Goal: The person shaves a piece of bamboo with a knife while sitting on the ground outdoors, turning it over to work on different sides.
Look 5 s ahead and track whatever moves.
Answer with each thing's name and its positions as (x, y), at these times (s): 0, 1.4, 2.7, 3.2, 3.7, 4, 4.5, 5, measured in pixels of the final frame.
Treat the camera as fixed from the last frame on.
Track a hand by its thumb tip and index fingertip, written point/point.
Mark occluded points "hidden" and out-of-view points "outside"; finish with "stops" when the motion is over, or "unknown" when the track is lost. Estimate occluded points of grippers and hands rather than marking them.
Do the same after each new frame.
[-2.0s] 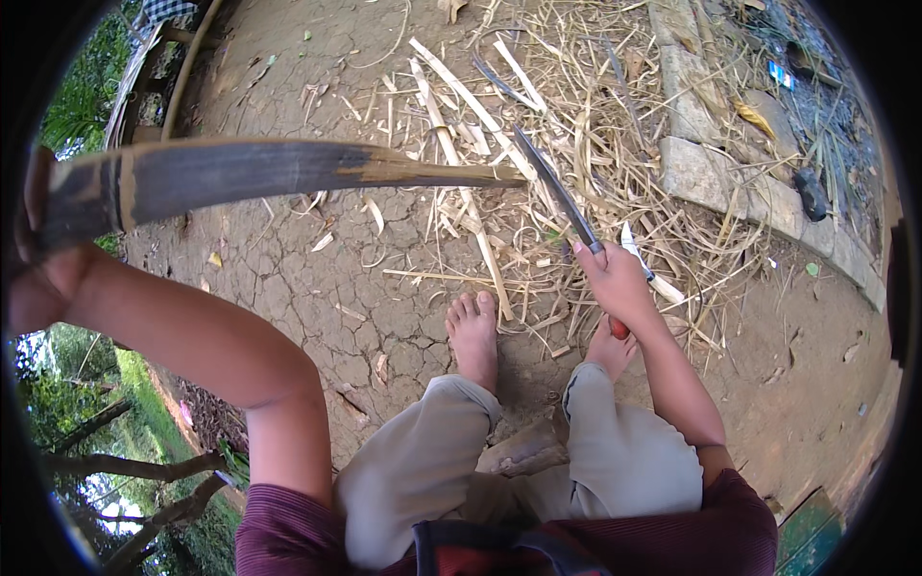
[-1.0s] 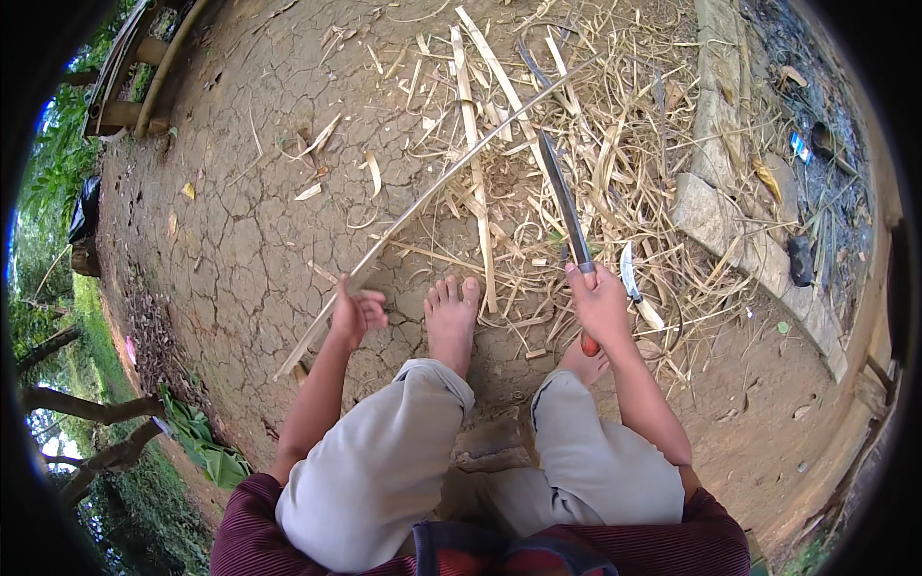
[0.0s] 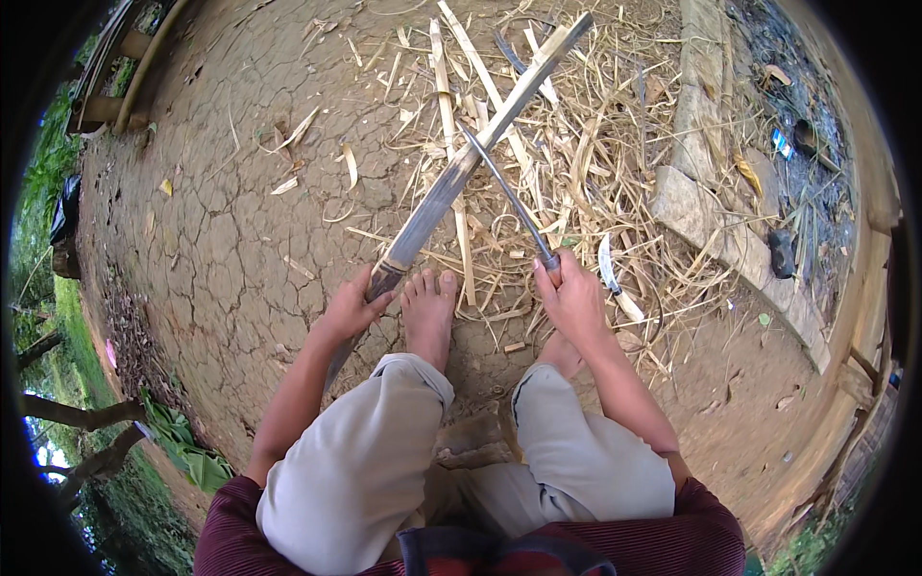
machete with orange handle: (527, 222) (480, 239) (579, 180) (614, 161) (549, 233) (542, 233) (567, 223) (556, 232)
bamboo slat with dark outer skin: (403, 248) (412, 286) (398, 292) (397, 283) (403, 276) (410, 269) (445, 181) (457, 177)
left hand: (393, 295)/(381, 284) (388, 339)/(365, 318) (366, 350)/(346, 329) (365, 348)/(343, 323) (379, 327)/(365, 312) (390, 308)/(390, 317) (433, 201)/(427, 196) (441, 201)/(419, 192)
right hand: (537, 268)/(554, 267) (535, 267)/(554, 267) (592, 212)/(607, 216) (610, 191)/(622, 207) (554, 273)/(561, 284) (548, 278)/(555, 283) (563, 276)/(567, 280) (553, 280)/(560, 285)

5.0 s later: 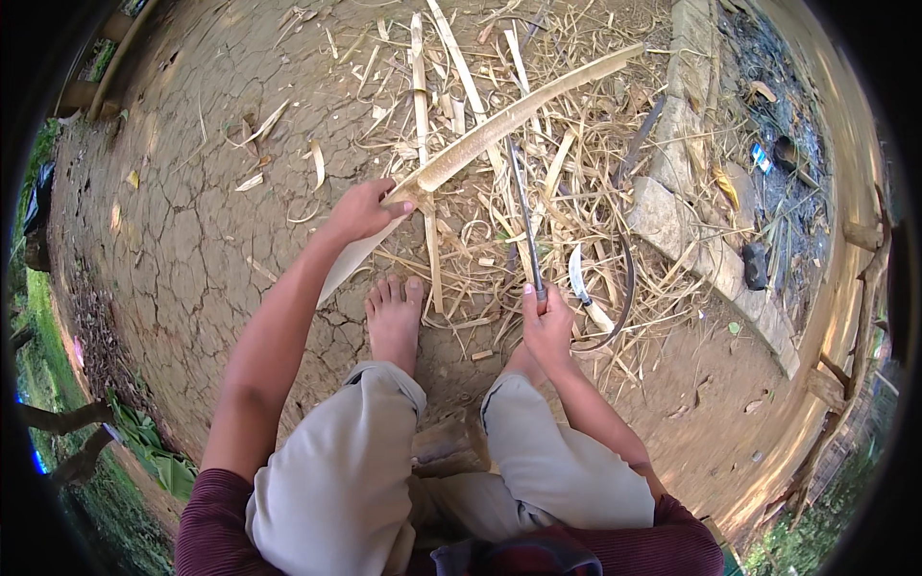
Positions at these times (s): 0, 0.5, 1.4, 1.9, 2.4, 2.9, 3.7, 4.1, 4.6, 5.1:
machete with orange handle: (529, 239) (508, 233) (594, 140) (490, 201) (488, 209) (496, 209) (482, 200) (480, 195) (483, 189) (489, 218)
bamboo slat with dark outer skin: (429, 179) (404, 156) (413, 196) (423, 183) (428, 186) (422, 181) (422, 171) (410, 174) (405, 182) (424, 179)
left hand: (411, 203)/(389, 192) (376, 221)/(363, 199) (395, 229)/(379, 226) (394, 225)/(378, 222) (397, 223)/(381, 220) (388, 219)/(374, 216) (379, 203)/(366, 204) (377, 185)/(364, 200) (393, 221)/(365, 204) (382, 213)/(374, 207)
right hand: (524, 289)/(531, 293) (512, 278)/(521, 283) (526, 232)/(526, 233) (507, 233)/(523, 252) (511, 242)/(521, 246) (503, 237)/(519, 256) (483, 232)/(505, 254) (485, 231)/(505, 254) (485, 237)/(503, 254) (494, 256)/(510, 270)

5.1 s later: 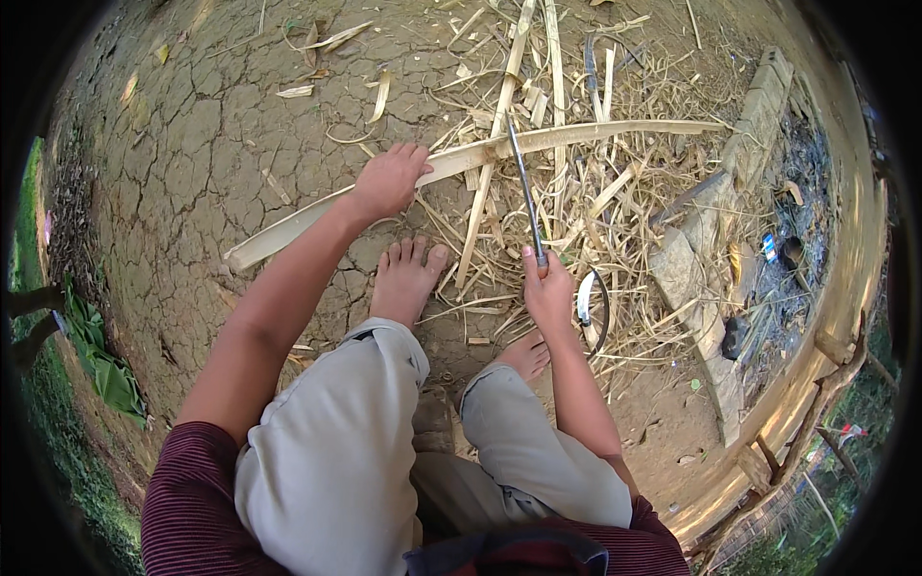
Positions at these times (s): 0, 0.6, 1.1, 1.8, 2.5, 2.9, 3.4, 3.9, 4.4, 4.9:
machete with orange handle: (532, 213) (555, 180) (539, 204) (590, 150) (529, 202) (536, 216) (550, 189) (531, 218) (530, 213) (529, 209)
bamboo slat with dark outer skin: (481, 153) (483, 156) (484, 158) (477, 163) (480, 164) (483, 169) (483, 167) (485, 176) (486, 180) (475, 155)
left hand: (427, 170)/(419, 161) (429, 174)/(421, 167) (430, 176)/(424, 166) (429, 179)/(420, 172) (427, 183)/(422, 174) (431, 184)/(422, 177) (432, 182)/(423, 176) (429, 189)/(424, 181) (430, 224)/(425, 188) (423, 191)/(413, 168)
right hand: (525, 251)/(533, 269) (551, 241)/(549, 254) (534, 235)/(533, 258) (581, 226)/(561, 249) (533, 225)/(528, 259) (537, 241)/(549, 264) (548, 238)/(552, 253) (534, 250)/(536, 271) (534, 247)/(539, 259) (533, 249)/(541, 258)

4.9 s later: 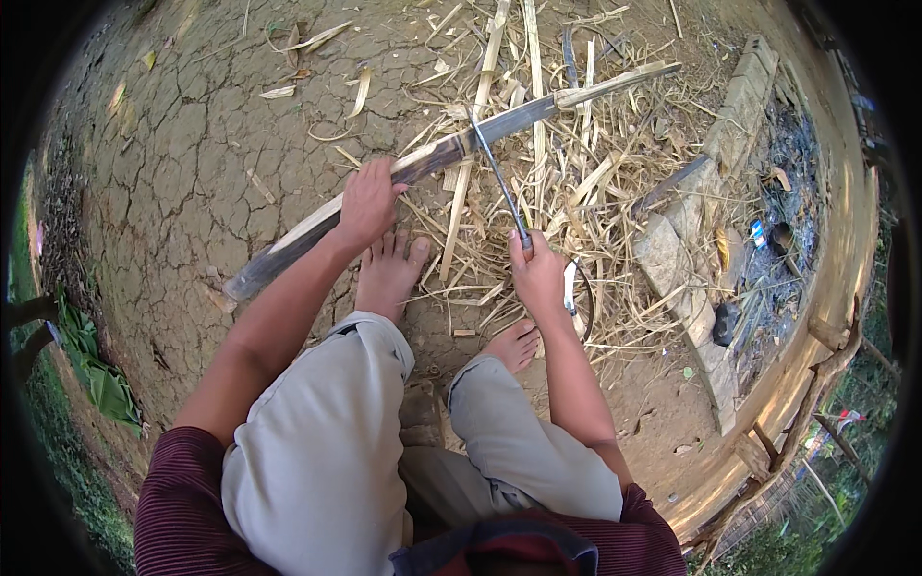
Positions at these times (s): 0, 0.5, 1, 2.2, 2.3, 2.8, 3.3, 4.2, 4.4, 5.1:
machete with orange handle: (507, 199) (506, 185) (509, 182) (496, 175) (497, 170) (500, 193) (503, 200) (499, 212) (512, 206) (520, 198)
bamboo slat with dark outer skin: (452, 148) (459, 153) (453, 147) (466, 148) (461, 150) (452, 144) (460, 144) (457, 146) (453, 147) (375, 164)
left hand: (403, 186)/(392, 164) (406, 189)/(395, 171) (398, 177)/(387, 161) (410, 158)/(392, 173) (407, 157)/(392, 174) (397, 184)/(394, 148) (405, 174)/(401, 131) (408, 174)/(399, 131) (406, 176)/(395, 134) (393, 172)/(388, 131)
right hand: (513, 238)/(522, 247) (512, 219)/(521, 230) (514, 210)/(520, 235) (499, 214)/(519, 234) (503, 210)/(521, 226) (503, 230)/(516, 236) (502, 237)/(510, 250) (496, 243)/(499, 263) (505, 243)/(508, 265) (517, 245)/(515, 262)

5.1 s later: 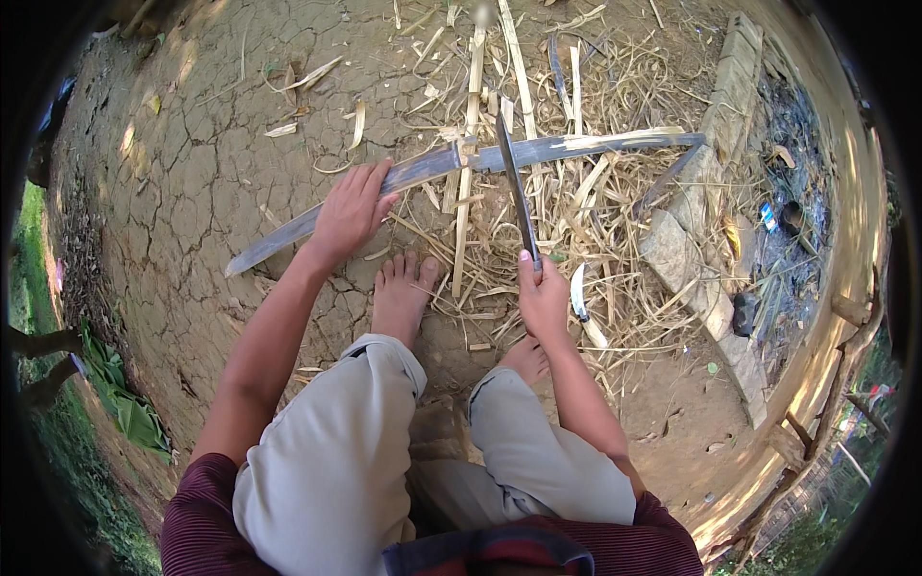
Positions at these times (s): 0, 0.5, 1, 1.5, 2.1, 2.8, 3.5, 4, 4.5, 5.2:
machete with orange handle: (521, 210) (767, 28) hidden (40, 397) (88, 201) (200, 277) (197, 351) (136, 379) (327, 415) (388, 348)
bamboo slat with dark outer skin: (377, 190) (348, 86) (198, 221) (287, 213) (173, 378) (186, 342) (189, 380) (143, 387) (225, 370) (337, 248)
left hand: (396, 196)/(386, 158) (319, 135)/(320, 85) (164, 248)/(188, 228) (276, 231)/(262, 224) unknown
right hand: (522, 256)/(523, 274) (700, 327)/(647, 330) unknown

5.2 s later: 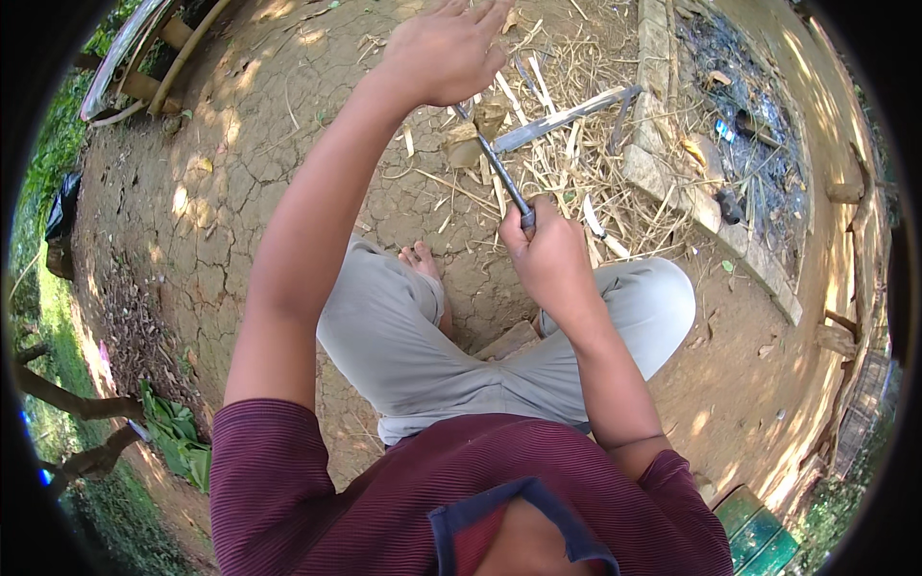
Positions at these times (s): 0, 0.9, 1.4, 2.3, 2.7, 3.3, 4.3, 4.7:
machete with orange handle: (501, 173) (469, 276) (496, 241) (472, 229) (453, 236) (481, 219) (513, 233) (491, 278)
bamboo slat with dark outer skin: (475, 132) (445, 254) (482, 250) (442, 222) (421, 232) (465, 156) (494, 180) (438, 315)
left hand: (500, 43)/(505, 6) (456, 136)/(457, 89) (520, 121)/(517, 91) (476, 114)/(470, 100) (448, 130)/(444, 119) (458, 115)/(463, 102) (500, 151)/(493, 135) (462, 196)/(458, 176)
right hand: (508, 212)/(524, 225) (485, 297)/(500, 297) (494, 271)/(509, 266) (474, 252)/(493, 259) (460, 263)/(479, 265) (492, 252)/(507, 265) (520, 266)/(537, 276) (501, 289)/(517, 293)

